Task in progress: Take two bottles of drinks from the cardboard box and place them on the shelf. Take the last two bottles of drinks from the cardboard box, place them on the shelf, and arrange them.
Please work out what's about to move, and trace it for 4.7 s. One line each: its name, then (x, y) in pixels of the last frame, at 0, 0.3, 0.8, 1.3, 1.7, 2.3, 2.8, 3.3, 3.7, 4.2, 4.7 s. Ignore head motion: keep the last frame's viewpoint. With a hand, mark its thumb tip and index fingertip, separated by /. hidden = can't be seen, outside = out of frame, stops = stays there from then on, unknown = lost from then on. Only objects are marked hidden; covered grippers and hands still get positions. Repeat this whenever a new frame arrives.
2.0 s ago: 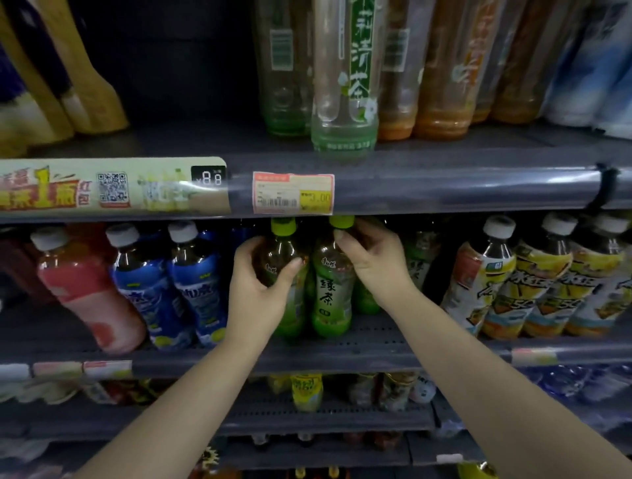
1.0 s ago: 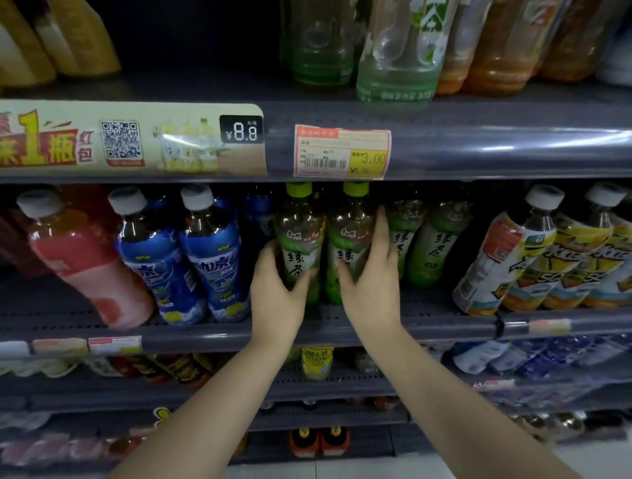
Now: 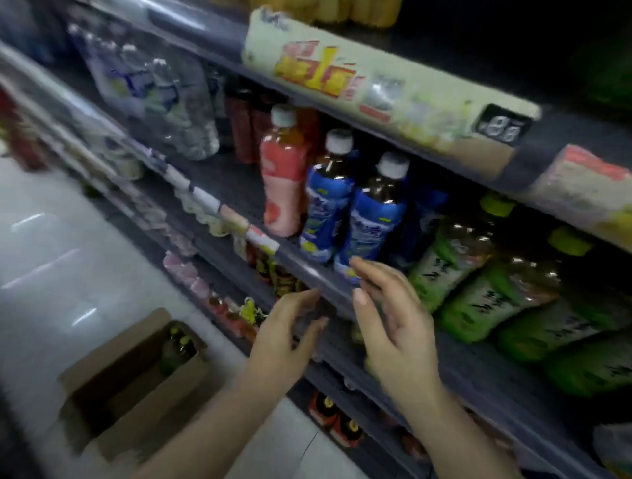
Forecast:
green tea bottle with green cap: (171, 344) (171, 344) (171, 344) (171, 344) (171, 344) (171, 344) (171, 347) (133, 362) (76, 333) (99, 295) (300, 348)
green tea bottle with green cap: (178, 358) (178, 358) (178, 358) (178, 358) (178, 358) (178, 358) (181, 357) (162, 349) (124, 315) (138, 312) (341, 403)
left hand: (323, 319)/(323, 291) (121, 362)/(114, 340) outside (90, 362)/(86, 354) (138, 351)/(134, 346) (156, 349)/(152, 347) (172, 352)/(163, 346) (141, 365)/(131, 358) (83, 339)/(74, 323) (83, 301)/(104, 275) (309, 353)/(312, 312)
right hand: (358, 289)/(352, 256) (133, 309)/(124, 290) outside (88, 328)/(86, 321) (144, 331)/(143, 325) (165, 351)/(174, 341) (174, 350)/(186, 354) (156, 349)/(168, 336) (113, 315)/(131, 304) (159, 275)/(156, 282) (409, 347)/(382, 340)

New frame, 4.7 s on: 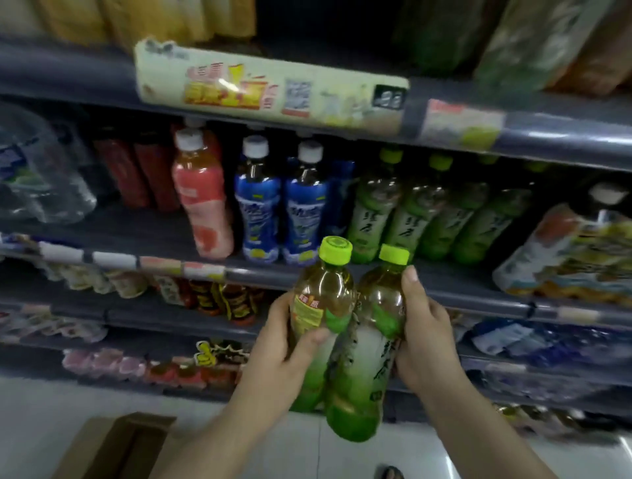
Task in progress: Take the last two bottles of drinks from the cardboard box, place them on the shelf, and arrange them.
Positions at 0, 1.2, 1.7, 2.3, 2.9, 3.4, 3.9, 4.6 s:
green tea bottle with green cap: (320, 324) (474, 229) (471, 225) (475, 225) (475, 227) (456, 228) (462, 230) (465, 229)
green tea bottle with green cap: (370, 344) (528, 234) (520, 232) (519, 232) (518, 233) (519, 231) (523, 233) (507, 235)
left hand: (334, 320)/(315, 292) (495, 227)/(482, 205) (496, 225)/(465, 204) (491, 222)/(462, 201) (488, 231)/(462, 209) (479, 256)/(441, 230) (471, 254)/(456, 229) (463, 254)/(447, 240)
right hand: (401, 273)/(371, 285) (523, 226)/(552, 191) (511, 226)/(548, 193) (507, 227)/(550, 196) (505, 226)/(548, 196) (503, 226)/(550, 194) (511, 240)/(562, 205) (493, 264)/(503, 255)

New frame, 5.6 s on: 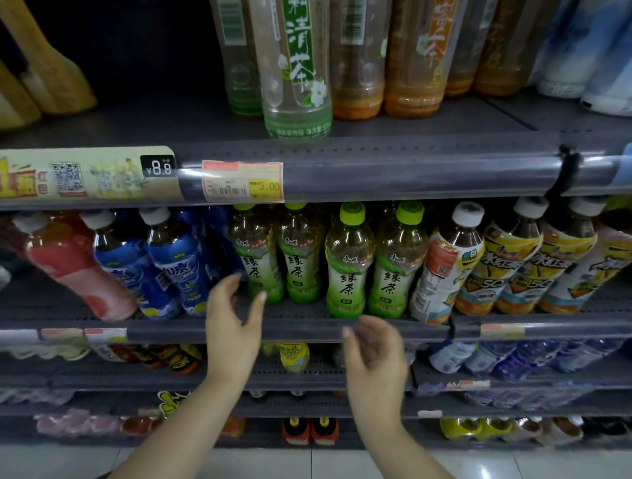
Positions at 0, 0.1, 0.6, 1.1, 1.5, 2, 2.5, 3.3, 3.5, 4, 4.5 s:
green tea bottle with green cap: (256, 255) (256, 255) (257, 250) (251, 256) (244, 262) stops
green tea bottle with green cap: (300, 254) (300, 254) (300, 248) (297, 253) (291, 260) stops
left hand: (264, 295)/(243, 272) (260, 288)/(227, 265) (276, 273)/(250, 254) (268, 278)/(246, 260) (265, 289)/(236, 269) (292, 323)/(274, 300) (362, 300)/(323, 269) (357, 288)/(339, 276) (359, 285)/(337, 270) (363, 297)/(328, 267) (357, 327)/(335, 289)
right hand: (346, 331)/(360, 316) (302, 332)/(320, 303) (285, 276)/(319, 259) (287, 276)/(307, 275) (285, 294)/(302, 281) (341, 323)/(351, 298) (378, 296)/(409, 278) (376, 290)/(404, 272) (375, 288)/(402, 270) (371, 300)/(400, 271) (381, 335)/(387, 301)

